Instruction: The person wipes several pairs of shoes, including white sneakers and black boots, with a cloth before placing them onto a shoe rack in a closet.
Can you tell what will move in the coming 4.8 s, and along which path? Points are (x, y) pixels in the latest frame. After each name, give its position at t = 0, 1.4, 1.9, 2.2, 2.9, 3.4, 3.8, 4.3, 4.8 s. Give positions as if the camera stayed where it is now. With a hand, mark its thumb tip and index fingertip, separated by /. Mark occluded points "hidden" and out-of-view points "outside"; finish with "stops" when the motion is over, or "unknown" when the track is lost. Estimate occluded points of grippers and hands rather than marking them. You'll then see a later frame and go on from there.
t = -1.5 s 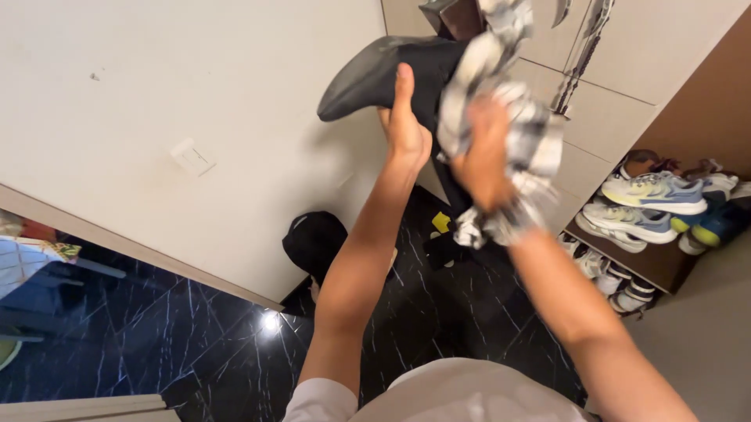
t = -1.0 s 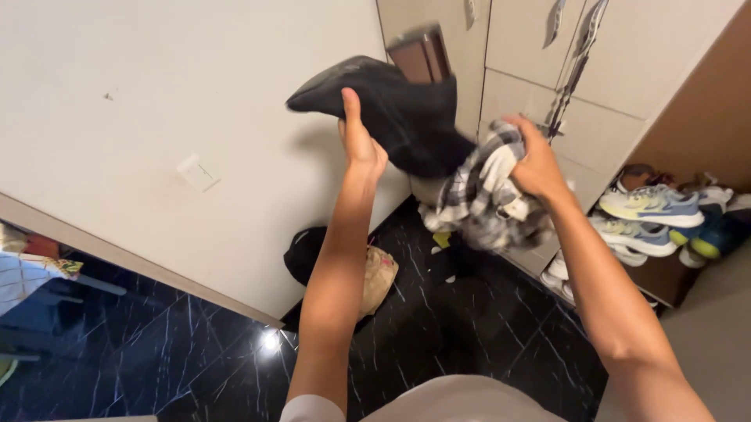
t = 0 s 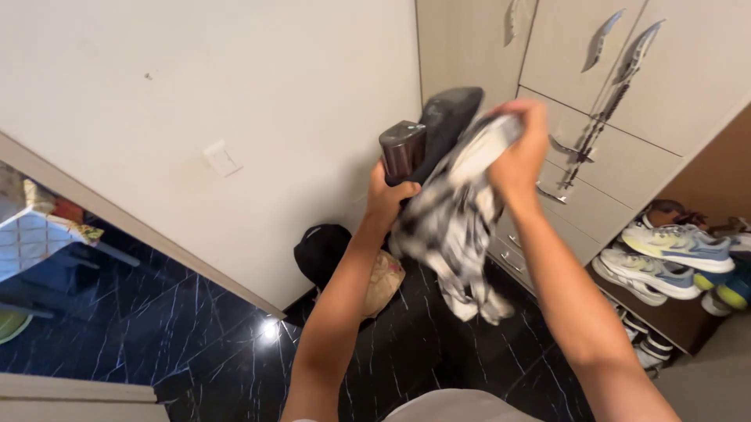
black knee-high heeled boot: (437, 138) (406, 119) (458, 99) (459, 107) (450, 113) (440, 161) (424, 178) (438, 161) (437, 181)
black and white plaid cloth: (455, 217) (447, 209) (495, 172) (477, 226) (480, 201) (467, 255) (468, 251) (466, 224) (462, 264)
left hand: (421, 185)/(405, 157) (366, 119)/(372, 96) (414, 79)/(441, 51) (413, 71)/(423, 39) (420, 113)/(404, 111) (413, 148)/(408, 138) (404, 161)/(400, 160) (417, 149)/(405, 148) (412, 154)/(410, 157)
right hand: (488, 129)/(505, 107) (472, 189)/(463, 162) (460, 190)/(455, 158) (508, 184)/(505, 164) (463, 192)/(449, 172) (471, 225)/(466, 210) (480, 208)/(479, 195) (433, 224)/(432, 211) (471, 217)/(470, 203)

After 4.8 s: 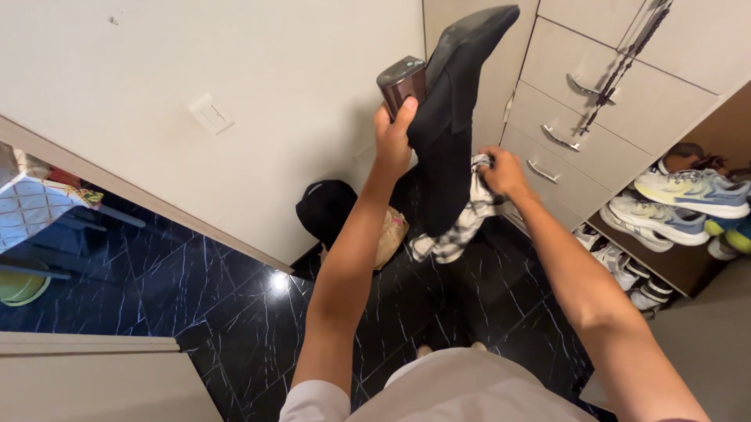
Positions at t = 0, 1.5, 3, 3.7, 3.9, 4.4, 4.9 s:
black knee-high heeled boot: (446, 129) (476, 120) (510, 147) (514, 117) (489, 87) (523, 77) (488, 92)
black and white plaid cloth: (469, 217) (503, 173) (539, 186) (488, 232) (468, 246) (504, 211) (500, 186)
left hand: (417, 99)/(415, 103) (467, 172)/(454, 128) (474, 191)/(475, 152) (491, 159)/(492, 133) (475, 136)/(469, 98) (485, 133)/(487, 106) (472, 144)/(460, 108)
right hand: (480, 167)/(479, 152) (526, 73)/(522, 69) (563, 76)/(565, 62) (504, 142)/(503, 137) (468, 193)/(467, 194) (496, 130)/(498, 104) (525, 114)/(533, 106)

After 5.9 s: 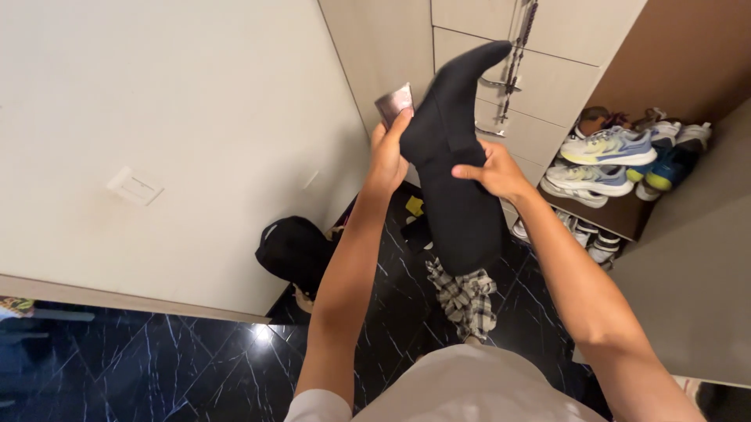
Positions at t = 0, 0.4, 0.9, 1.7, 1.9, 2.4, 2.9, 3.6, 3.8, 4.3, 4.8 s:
black knee-high heeled boot: (451, 158) (476, 192) (459, 102) (480, 152) (492, 168) (496, 150) (519, 155) (563, 168) (569, 179) (584, 184) (633, 163)
left hand: (413, 108)/(412, 107) (449, 176)/(449, 136) (442, 104)/(435, 121) (453, 121)/(470, 91) (514, 142)/(496, 97) (515, 75)/(485, 64) (466, 153)/(508, 112) (584, 188)/(565, 149) (572, 162)/(563, 151) (595, 150)/(589, 146) (634, 151)/(616, 134)
right hand: (448, 175)/(451, 153) (463, 119)/(468, 123) (536, 106)/(516, 91) (533, 95)/(509, 101) (546, 95)/(517, 97) (490, 178)/(498, 173) (530, 171)/(538, 152) (589, 143)/(606, 135) (592, 146)/(622, 128) (592, 181)/(617, 173) (655, 146)/(667, 149)

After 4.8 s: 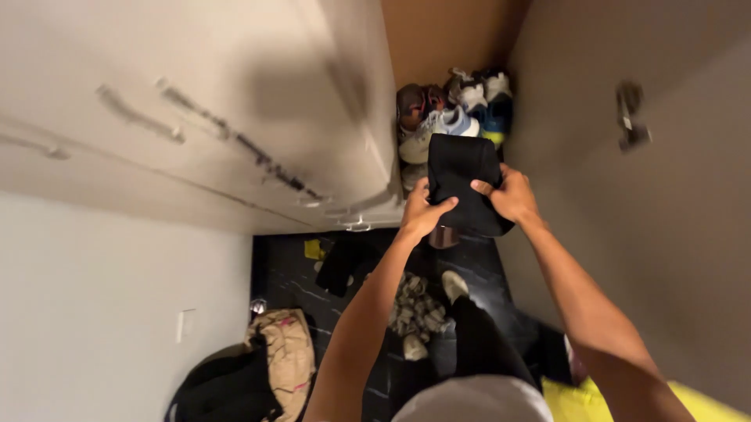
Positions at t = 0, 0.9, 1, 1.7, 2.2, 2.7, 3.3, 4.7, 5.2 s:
black knee-high heeled boot: (466, 185) (428, 81) (429, 82) (429, 91) stops
black knee-high heeled boot: (340, 267) (340, 267) (340, 267) (340, 267) (340, 267) (340, 267) (340, 267) (338, 280) (288, 315)
left hand: (459, 201)/(434, 178) (439, 134)/(416, 114) (439, 136)/(416, 118) (451, 139)/(426, 117) (348, 316)/(334, 295) outside (353, 366)/(349, 363) (338, 347)/(329, 341) (276, 363)/(263, 359)
right hand: (474, 182)/(485, 175) (435, 78)/(441, 89) (434, 76)/(440, 91) (444, 90)/(452, 100) (472, 300)/(475, 283) outside (405, 345)/(416, 330) (335, 265)/(335, 260) (288, 276)/(288, 269)

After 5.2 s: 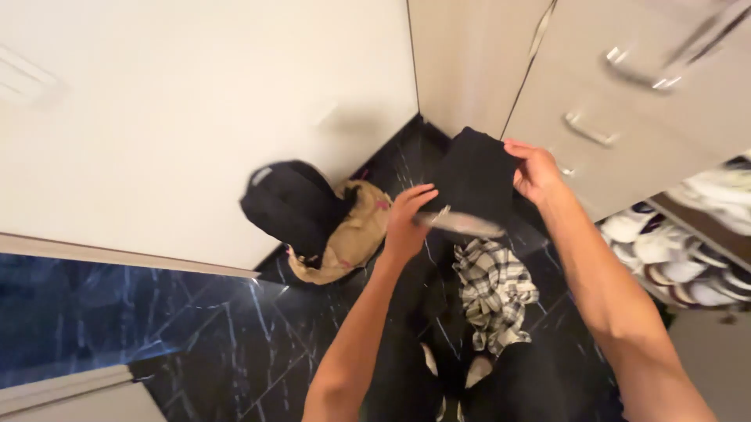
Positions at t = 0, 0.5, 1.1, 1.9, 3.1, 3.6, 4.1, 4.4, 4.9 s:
black knee-high heeled boot: (472, 185) (674, 3) (552, 107) (450, 205) outside outside hidden hidden hidden
black and white plaid cloth: (494, 291) (494, 291) (494, 291) (492, 281) outside outside hidden (742, 162) hidden
left hand: (434, 214)/(436, 193) outside (538, 105)/(504, 115) (439, 214)/(436, 210) outside outside unknown
right hand: (507, 149)/(507, 143) outside (549, 194)/(564, 181) (482, 275)/(497, 260) outside unknown

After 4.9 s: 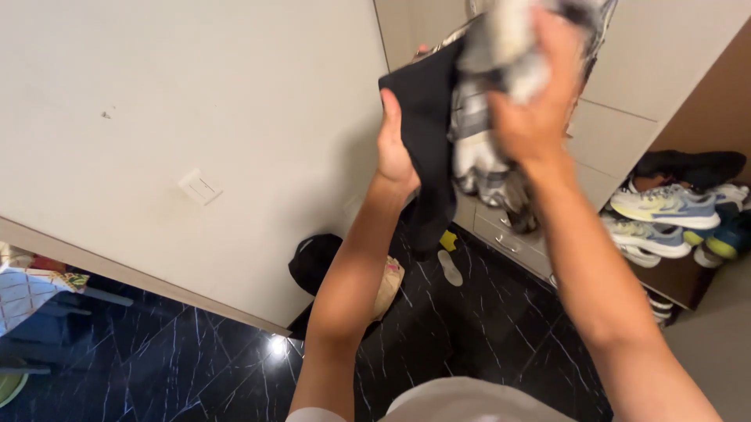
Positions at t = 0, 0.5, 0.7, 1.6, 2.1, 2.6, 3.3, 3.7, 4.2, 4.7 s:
black knee-high heeled boot: (427, 135) (430, 102) (402, 93) (505, 180) (468, 256) (490, 134) (495, 142) (503, 128) (500, 150) (446, 148)
black and white plaid cloth: (499, 105) (441, 238) (445, 264) (548, 260) (517, 176) (466, 255) (533, 215) (463, 308) (504, 260) (496, 247)
left hand: (385, 90)/(428, 50) (374, 92)/(417, 74) (357, 89)/(368, 69) (479, 113)/(480, 113) (490, 135)/(492, 142) (459, 113)/(484, 110) (465, 117)/(498, 114) (466, 111)/(484, 108) (528, 183)/(505, 150) (459, 166)/(457, 175)
right hand: (495, 86)/(535, 18) (417, 239)/(421, 202) (451, 222)/(460, 202) (529, 201)/(532, 169) (477, 152)/(519, 91) (455, 221)/(463, 208) (490, 226)/(506, 195) (454, 233)/(487, 209) (495, 197)/(511, 203) (504, 184)/(558, 159)

